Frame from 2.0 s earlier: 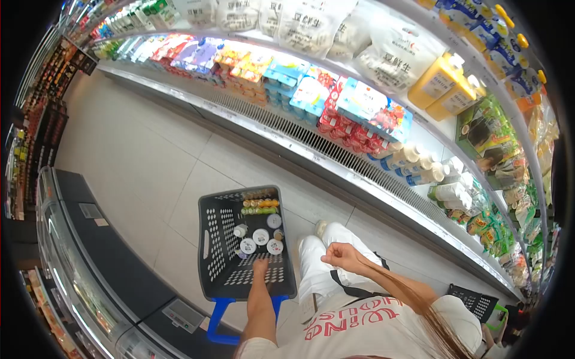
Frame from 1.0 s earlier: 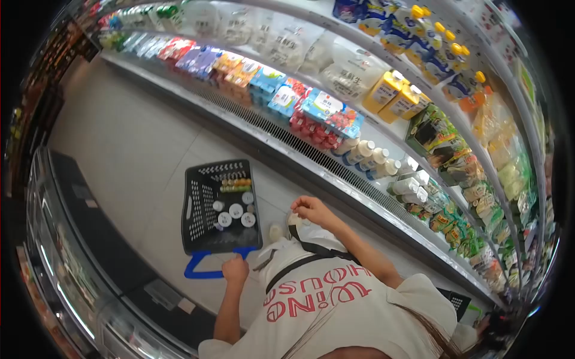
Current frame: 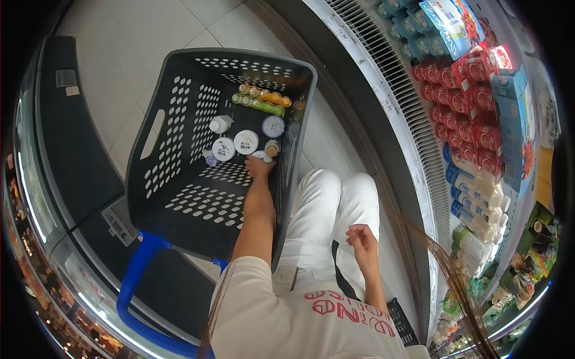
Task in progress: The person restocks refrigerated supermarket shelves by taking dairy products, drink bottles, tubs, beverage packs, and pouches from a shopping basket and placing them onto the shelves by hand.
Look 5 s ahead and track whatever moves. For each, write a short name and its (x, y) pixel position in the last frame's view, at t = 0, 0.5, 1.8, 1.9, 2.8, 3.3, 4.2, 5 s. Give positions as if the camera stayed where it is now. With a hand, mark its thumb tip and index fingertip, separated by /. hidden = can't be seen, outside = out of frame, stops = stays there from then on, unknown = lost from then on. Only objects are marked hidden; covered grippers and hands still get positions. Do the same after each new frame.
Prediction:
white yogurt tub with strawberry print: (261, 159) (243, 187) hidden hidden hidden hidden hidden hidden
left hand: (275, 163)/(249, 157) (239, 185)/(225, 157) unknown
right hand: (351, 233)/(350, 229) (367, 291)/(370, 267) unknown

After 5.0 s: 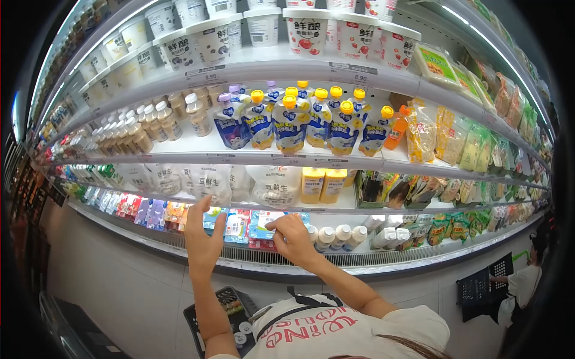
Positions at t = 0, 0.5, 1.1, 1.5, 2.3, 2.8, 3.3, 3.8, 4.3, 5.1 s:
black shopping basket with blue handle: (225, 321) (217, 337) (179, 319) (150, 305) (121, 276) (121, 279) (135, 273) stops
white yogurt tub with yellow print: (245, 328) (245, 328) (245, 328) (245, 328) (245, 328) (245, 328) (191, 304) (167, 292) (117, 252) (153, 140)
left hand: (222, 217)/(210, 198) outside (193, 356)/outside (160, 339)/(152, 343) (125, 315)/(116, 317) (120, 296)/(118, 298) (176, 293)/(170, 286) (147, 281)/(147, 283) (86, 242)/(87, 224) (80, 170)/(86, 154)
right hand: (278, 233)/(271, 228) (263, 304)/(261, 305) (228, 329)/(222, 327) (200, 325)/(187, 316) (173, 277)/(173, 275) (167, 269)/(168, 268) (168, 270)/(169, 270) (154, 266)/(154, 266) (97, 249)/(96, 230) (85, 176)/(98, 154)

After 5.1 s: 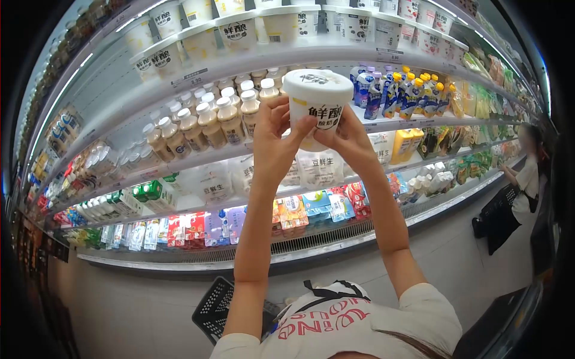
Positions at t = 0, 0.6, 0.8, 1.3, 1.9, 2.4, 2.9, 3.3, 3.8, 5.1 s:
black shopping basket with blue handle: (225, 311) (225, 311) (225, 311) (225, 311) (225, 311) (225, 311) (225, 311) (225, 311) (228, 322) (163, 316)
white yogurt tub with yellow print: (316, 108) (320, 19) (321, 18) (162, 36) (131, 73) (139, 75) (143, 71) (149, 66) stops
left hand: (315, 118)/(293, 100) (297, 31)/(297, 21) (268, 27)/(264, 19) (158, 32)/(146, 31) (120, 77)/(117, 77) (127, 89)/(120, 80) (138, 89)/(126, 79) (127, 99)/(107, 92) outside (168, 354)/outside
right hand: (317, 131)/(321, 102) (317, 27)/(332, 23) (317, 26)/(341, 23) (164, 55)/(174, 26) (133, 83)/(133, 80) (138, 92)/(133, 86) (135, 93)/(134, 86) (136, 105)/(138, 88) (282, 278)/(283, 277) (179, 341)/(175, 337)

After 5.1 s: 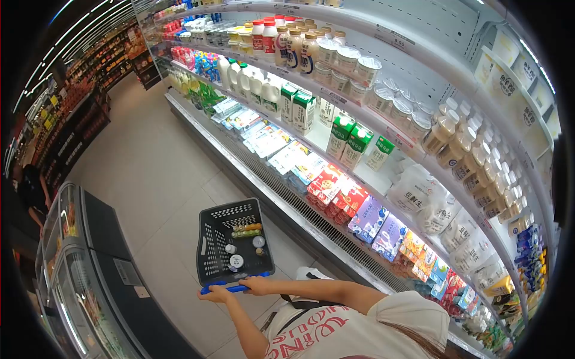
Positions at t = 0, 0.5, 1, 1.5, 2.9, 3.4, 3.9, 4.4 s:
black shopping basket with blue handle: (234, 242) (198, 207) (190, 185) (199, 184) stops
beige drink bottle with blue label: (260, 251) (260, 251) (260, 251) (221, 210) (231, 86) outside outside outside
left hand: (210, 290)/(197, 292) (174, 243)/(161, 243) (156, 217)/(147, 213) (225, 211)/(220, 209) (223, 88)/(232, 79) outside outside outside
right hand: (244, 294)/(240, 285) (203, 252)/(201, 244) (185, 227)/(180, 220) (240, 190)/(241, 191) (223, 108)/(244, 93) outside outside outside

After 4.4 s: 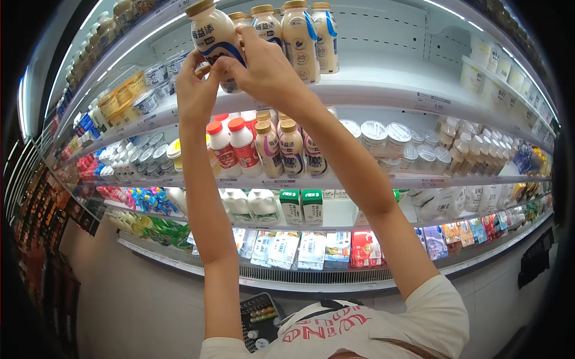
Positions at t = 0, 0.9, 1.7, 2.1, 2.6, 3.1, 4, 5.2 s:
black shopping basket with blue handle: (257, 321) (257, 321) (257, 321) (255, 342) (240, 337) (204, 322) (164, 310) (175, 311)
beige drink bottle with blue label: (217, 40) (345, 40) (332, 37) stops
white yogurt tub with blueberry print: (261, 344) (261, 344) (261, 344) (261, 344) (261, 344) (261, 344) (261, 344) (215, 330)
left hand: (227, 58)/(216, 51) (355, 54)/(338, 45) (281, 225)/(273, 216) outside outside outside (159, 345)/(149, 345) (199, 318)/(190, 318)
right hand: (220, 62)/(236, 37) (356, 50)/(357, 40) (379, 124)/(388, 100) (303, 322)/(300, 319) outside (228, 356)/(218, 354) (191, 313)/(191, 312) (204, 294)/(205, 294)

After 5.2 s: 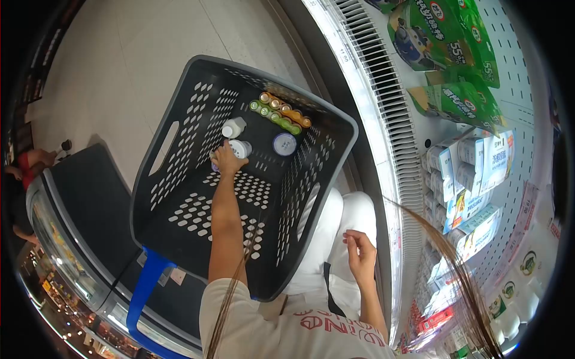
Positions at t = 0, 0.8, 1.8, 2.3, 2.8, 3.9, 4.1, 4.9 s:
white yogurt tub with blueberry print: (238, 150) (226, 154) (268, 212) (278, 251) hidden hidden (504, 315) (416, 307)
left hand: (248, 163)/(227, 141) (229, 269)/(166, 200) outside unknown
right hand: (351, 239)/(349, 235) outside outside unknown

